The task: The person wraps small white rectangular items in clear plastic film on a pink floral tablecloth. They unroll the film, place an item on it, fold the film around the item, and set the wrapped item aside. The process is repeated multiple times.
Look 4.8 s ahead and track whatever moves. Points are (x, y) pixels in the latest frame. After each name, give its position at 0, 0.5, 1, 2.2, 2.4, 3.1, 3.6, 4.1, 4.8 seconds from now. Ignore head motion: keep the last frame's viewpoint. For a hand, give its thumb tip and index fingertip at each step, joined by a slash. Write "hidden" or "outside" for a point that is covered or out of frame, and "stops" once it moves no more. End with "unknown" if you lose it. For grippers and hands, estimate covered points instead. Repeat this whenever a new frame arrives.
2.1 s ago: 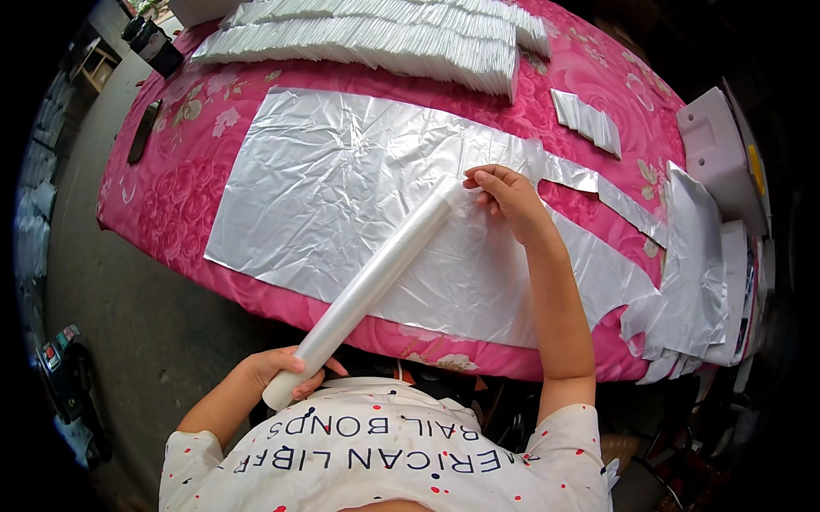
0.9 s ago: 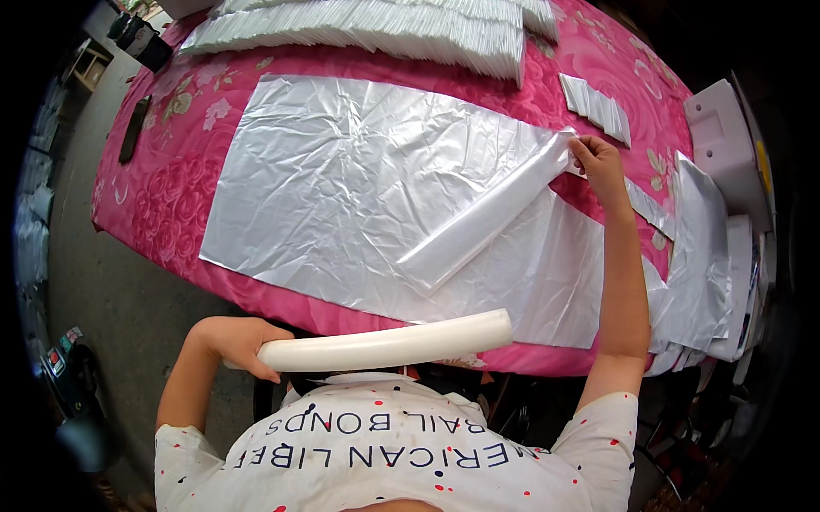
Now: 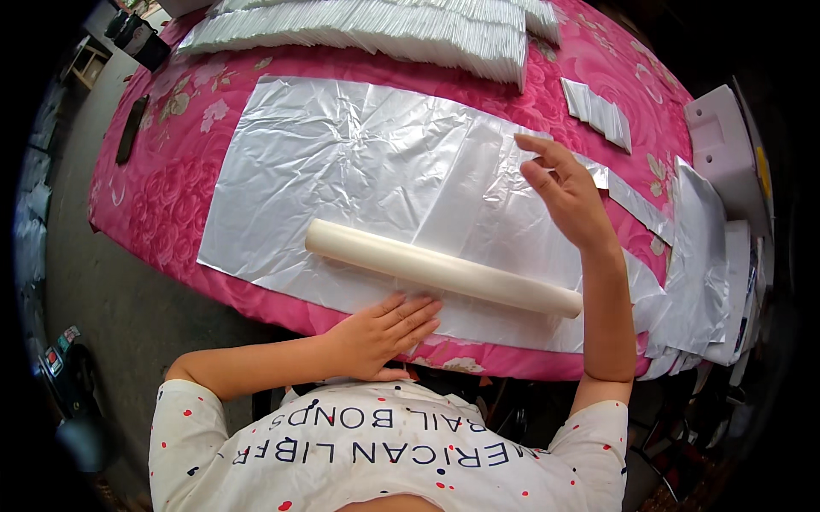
white plastic tube: (442, 268) (568, 206) (437, 267) (464, 148) stops
translucent white plastic apron: (447, 223) (438, 237) (442, 233) (435, 271) (449, 236) (449, 228) (447, 226) (434, 286) (437, 250)
left hand: (413, 377)/(433, 319) (416, 383)/(444, 327) (414, 366)/(445, 337) (410, 312)/(427, 275) (421, 279)/(422, 234) (432, 308)/(437, 245) (414, 273)/(425, 264) (404, 326)/(426, 297) (418, 260)/(397, 205)
right hand: (519, 172)/(519, 146) (560, 224)/(576, 195) (444, 285)/(435, 249) (453, 299)/(444, 280) (456, 266)/(458, 265) (455, 268)/(461, 226) (474, 249)/(458, 219) (456, 308)/(445, 294) (458, 260)/(461, 270)

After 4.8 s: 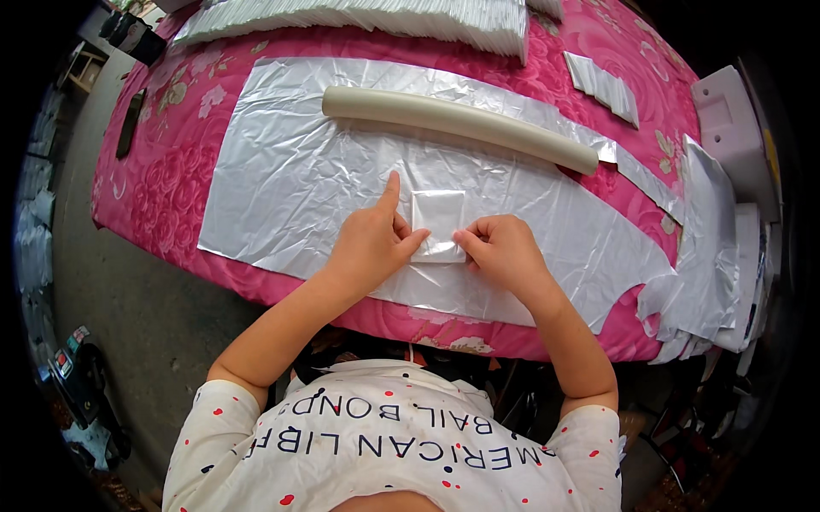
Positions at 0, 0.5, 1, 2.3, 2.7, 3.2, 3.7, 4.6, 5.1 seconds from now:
white plastic tube: (463, 120) (463, 120) (463, 120) (463, 120) (455, 128) (460, 181) (499, 222) (524, 236) (528, 243)
translucent white plastic apron: (438, 227) (446, 229) (440, 225) (621, 99) stops
translucent white plastic apron: (381, 179) (381, 179) (381, 179) (381, 179) (381, 179) (381, 179) (381, 179) (520, 204) (442, 202)
left hand: (419, 237)/(396, 181) (460, 279)/(442, 197) (444, 282)/(417, 199) (356, 304)/(372, 289) (367, 295)/(384, 278) (480, 262)/(485, 203) (497, 315)/(513, 271) (531, 322)/(548, 277) (318, 203)/(324, 198)
right hand: (460, 235)/(464, 246) (459, 238)/(465, 247) (461, 268)/(475, 248) (632, 103)/(637, 101) (554, 150)/(560, 118) (521, 294)/(543, 250) (653, 303)/(670, 292) (599, 290)/(611, 293) (492, 347)/(523, 333)

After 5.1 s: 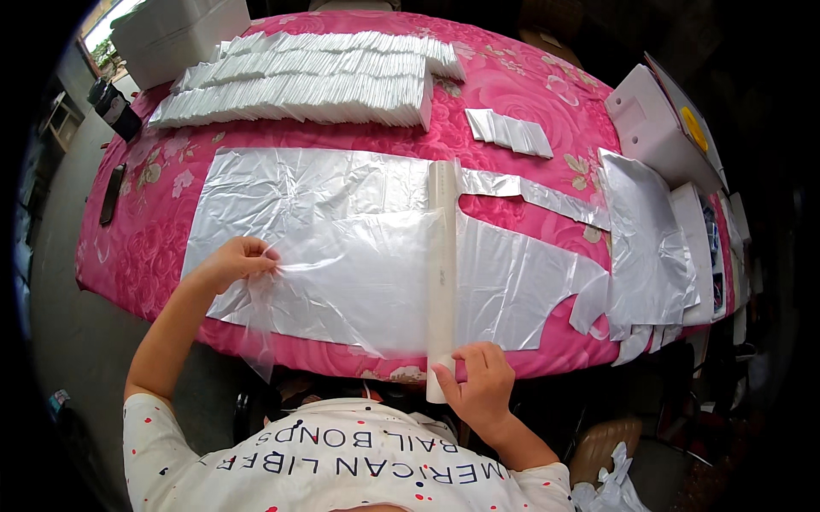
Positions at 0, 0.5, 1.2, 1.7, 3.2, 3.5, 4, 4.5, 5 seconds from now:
white plastic tube: (442, 278) (437, 278) (437, 283) (437, 283) (314, 258) (281, 262) (243, 260) (235, 259) (220, 246)
translucent white plastic apron: (384, 262) (380, 242) (385, 246) (385, 246) (336, 244) (306, 239) (276, 230) (275, 225) (247, 222)
left hand: (275, 267)/(280, 263) (401, 294)/(415, 257) (418, 297)/(420, 255) unknown
right hand: (428, 371)/(455, 355) (414, 390)/(437, 386) (470, 174)/(451, 185) (621, 161)/(612, 142) (284, 369)/(260, 335) (281, 301)/(262, 263) (205, 282)/(193, 242) (207, 282)/(191, 234) (192, 267)/(181, 234)

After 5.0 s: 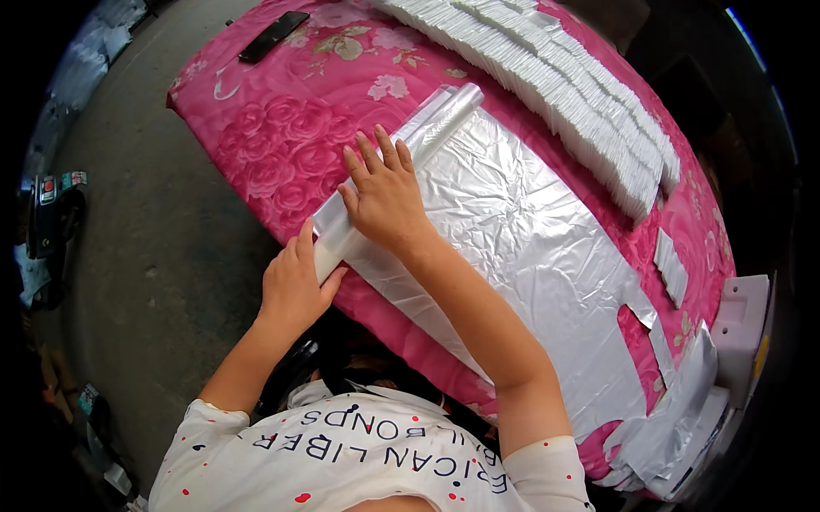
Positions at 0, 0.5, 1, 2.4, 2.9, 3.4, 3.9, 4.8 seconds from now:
white plastic tube: (391, 186) (466, 226) (485, 320) (428, 398) (520, 338) (525, 338) (619, 321) (592, 268)
translucent white plastic apron: (407, 164) (492, 201) (522, 314) (543, 329) (550, 318) (540, 310) (525, 329) (521, 342)
left hand: (342, 273)/(311, 221) (390, 337)/(444, 327) (427, 371)/(421, 364) (345, 383)/(370, 361) (458, 404)/(501, 373) (449, 430)/(489, 387) (442, 411)/(496, 382) (453, 401)/(481, 400)
right hand: (345, 187)/(352, 141) (479, 191)/(465, 162) (594, 265)/(586, 246) (632, 306)/(627, 307) (601, 275)/(596, 277) (534, 359)/(555, 326) (606, 339)/(629, 316) (544, 355)/(539, 330)

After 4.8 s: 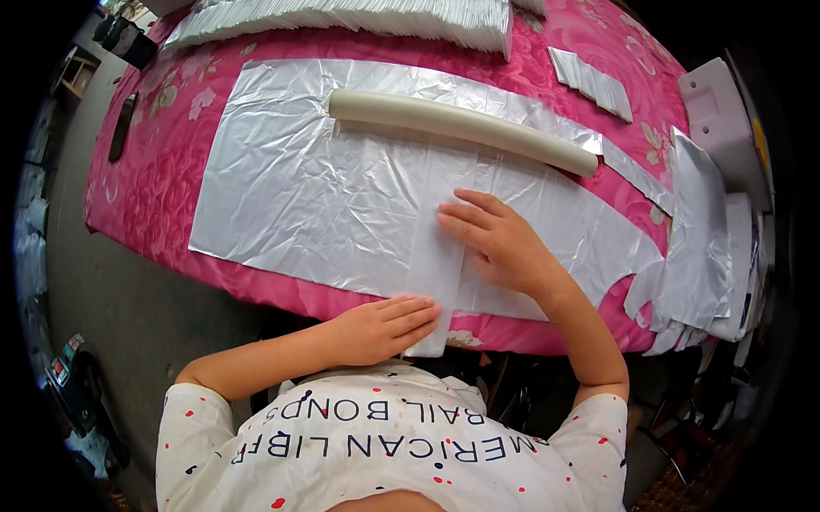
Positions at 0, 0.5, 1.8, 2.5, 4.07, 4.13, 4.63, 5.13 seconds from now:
translucent white plastic apron: (438, 243) (437, 254) (447, 199) (445, 258) (447, 215) (446, 217) (382, 315) (437, 301)
left hand: (405, 340)/(434, 325) (402, 299)/(430, 260) (439, 293)/(441, 239) (418, 302)/(438, 273) (466, 271)/(444, 181) (462, 281)/(443, 189) (381, 328)/(405, 287) (409, 323)/(436, 288)
right hand: (476, 244)/(445, 220) (458, 281)/(445, 259) (461, 246)/(455, 205) (466, 270)/(452, 256) (474, 249)/(487, 243) (481, 258)/(493, 251) (441, 312)/(439, 278) (460, 297)/(457, 285)

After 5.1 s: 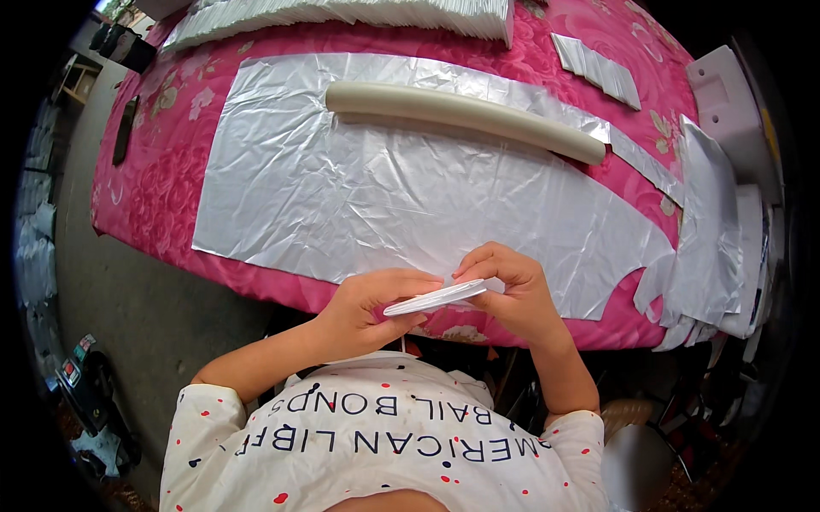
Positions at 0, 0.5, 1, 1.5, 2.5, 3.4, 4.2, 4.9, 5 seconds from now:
white plastic tube: (469, 114) (469, 114) (465, 120) (459, 205) (501, 227) (512, 230) (503, 226) stops
translucent white plastic apron: (439, 297) (657, 71) (631, 89) stops
translucent white plastic apron: (388, 179) (388, 179) (388, 179) (388, 179) (388, 179) (474, 191) (431, 179) stops
left hand: (411, 319)/(439, 284) (408, 286)/(425, 254) (404, 285)/(423, 252) (468, 277)/(476, 203) (503, 294)/(519, 237) (516, 267)/(513, 249) (281, 160)/(295, 133) (477, 256)/(489, 205) (476, 257)/(486, 204)
right hand: (464, 292)/(460, 280) (661, 89)/(665, 86) (573, 135)/(578, 109) (488, 304)/(502, 256) (631, 254)/(642, 235) (484, 319)/(497, 295) (471, 340)/(495, 338) stops

